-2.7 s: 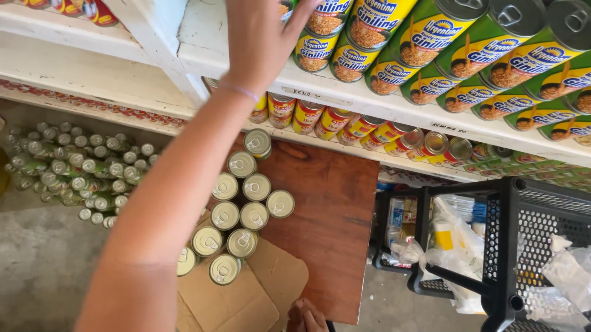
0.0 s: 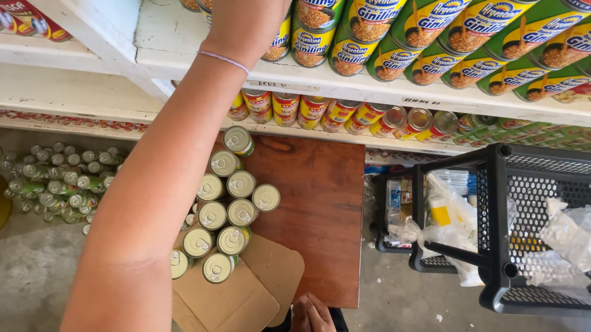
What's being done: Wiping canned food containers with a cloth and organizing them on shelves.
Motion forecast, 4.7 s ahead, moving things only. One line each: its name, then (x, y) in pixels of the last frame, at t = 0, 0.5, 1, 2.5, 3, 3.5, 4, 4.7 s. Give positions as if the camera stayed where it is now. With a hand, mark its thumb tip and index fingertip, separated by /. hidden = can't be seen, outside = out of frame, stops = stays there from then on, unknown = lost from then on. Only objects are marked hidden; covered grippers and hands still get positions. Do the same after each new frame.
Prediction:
brown cloth: (300, 316) (300, 314) (304, 311) (318, 318) outside (322, 321) outside outside
green and yellow Giniling can: (218, 267) (218, 267) (218, 267) hidden hidden hidden outside outside
right hand: (302, 301)/(306, 297) (303, 301)/(307, 295) (317, 288)/(312, 282) (340, 291)/(328, 282) (328, 317)/(333, 319) (265, 308)/(270, 313) outside outside

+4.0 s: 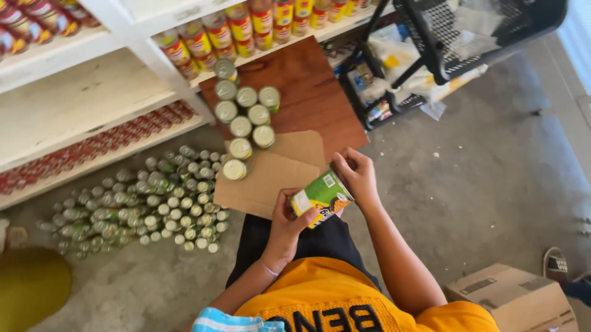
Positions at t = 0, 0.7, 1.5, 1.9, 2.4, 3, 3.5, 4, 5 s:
brown cloth: (344, 168) (328, 185) (366, 188) (325, 179) (339, 197) (318, 189) (329, 167) (342, 188) (326, 202)
green and yellow Giniling can: (321, 198) (308, 209) (298, 216) (307, 222) (310, 237) (308, 232) (299, 225) (293, 213) (302, 229)
left hand: (309, 207)/(302, 192) (290, 186)/(317, 187) (327, 224)/(307, 187) (331, 233)/(312, 198) (325, 239)/(329, 207) (318, 228)/(328, 209) (324, 234)/(305, 196) (318, 226)/(302, 193) (332, 246)/(317, 202)
right hand: (331, 158)/(335, 170) (307, 190)/(317, 188) (284, 189)/(297, 183) (296, 198)/(308, 196) (327, 183)/(334, 182) (315, 184)/(323, 187) (291, 191)/(304, 193) (293, 227)/(306, 220) (315, 214)/(322, 210)

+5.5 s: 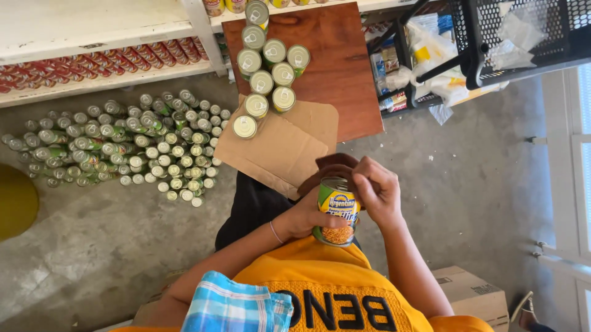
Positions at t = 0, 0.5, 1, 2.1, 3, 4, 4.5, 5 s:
brown cloth: (332, 169) (358, 163) (356, 171) (340, 174) (354, 166) (360, 163) (366, 166) (362, 181)
green and yellow Giniling can: (337, 212) (345, 199) (344, 199) (336, 202) (338, 203) (332, 179) (324, 170) (324, 171)
left hand: (344, 223)/(356, 192) (348, 216)/(341, 175) (349, 218)/(342, 176) (348, 219)/(340, 180) (320, 171)/(343, 185) (305, 157)/(340, 162) (296, 154)/(331, 158) (298, 151)/(338, 162)
right hand: (354, 177)/(358, 184) (346, 154)/(358, 163) (342, 166)/(354, 170) (323, 173)/(340, 171) (345, 155)/(354, 161) (352, 153)/(361, 155) (354, 169)/(362, 173) (362, 174)/(369, 175)

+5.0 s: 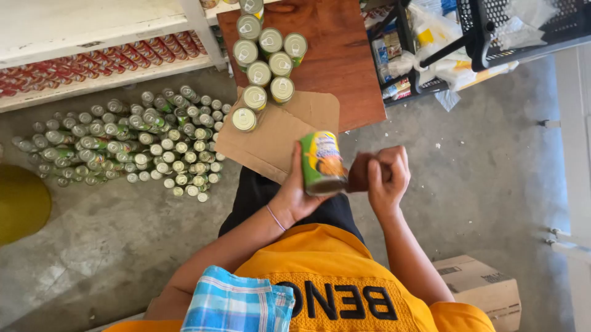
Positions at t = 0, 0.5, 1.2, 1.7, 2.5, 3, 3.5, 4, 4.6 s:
brown cloth: (362, 172) (345, 174) (363, 147) (420, 192) (373, 151) (355, 142) (365, 143) (354, 155) (352, 148)
green and yellow Giniling can: (323, 163) (320, 172) (337, 178) (336, 187) (339, 179) (336, 172) (336, 167) (324, 164) (332, 181)
left hand: (296, 144)/(337, 154) (298, 150)/(330, 156) (323, 167)/(342, 166) (355, 203)/(339, 154) (345, 189)/(346, 165) (321, 162)/(334, 157) (318, 160)/(339, 157) (298, 151)/(326, 154) (321, 156)/(341, 160)
right hand: (362, 165)/(369, 165) (323, 185)/(332, 184) (342, 136)/(350, 144) (330, 149)/(342, 154) (371, 133)/(375, 140) (329, 149)/(344, 156) (355, 132)/(364, 140) (320, 179)/(334, 187) (327, 148)/(338, 152)

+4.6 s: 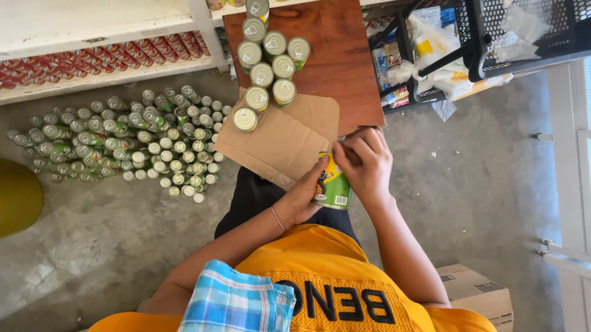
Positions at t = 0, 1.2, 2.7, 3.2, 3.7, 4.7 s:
brown cloth: (355, 150) (367, 165) hidden hidden hidden (363, 114)
green and yellow Giniling can: (332, 183) (339, 164) outside hidden hidden outside
green and yellow Giniling can: (246, 120) (246, 120) (246, 120) (246, 120) (246, 120) (362, 138)
left hand: (323, 157)/(342, 162) (342, 186)/(331, 140) outside unknown
right hand: (329, 149)/(340, 153) (358, 137)/(365, 140) unknown

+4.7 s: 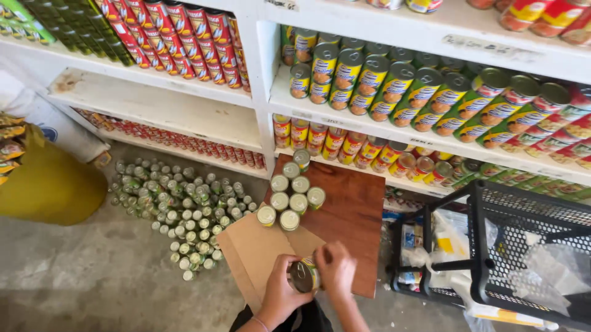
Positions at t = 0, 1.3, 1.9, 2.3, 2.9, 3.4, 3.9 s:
brown cloth: (325, 258) (396, 320) (359, 306) (382, 317) outside (375, 297) (351, 307)
green and yellow Giniling can: (306, 275) outside (348, 326) outside (353, 317) (329, 310) (332, 312)
left hand: (314, 292)/(300, 259) (331, 300)/(350, 307) outside/(344, 288) outside/(361, 330) outside/(358, 297) (334, 325)/(326, 276) (337, 326)/(330, 280)
right hand: (318, 246)/(324, 252) (339, 293)/(351, 295) (351, 291)/(363, 297) (388, 302)/(385, 301) (359, 302)/(367, 310) (331, 294)/(340, 299) (331, 298)/(342, 302)

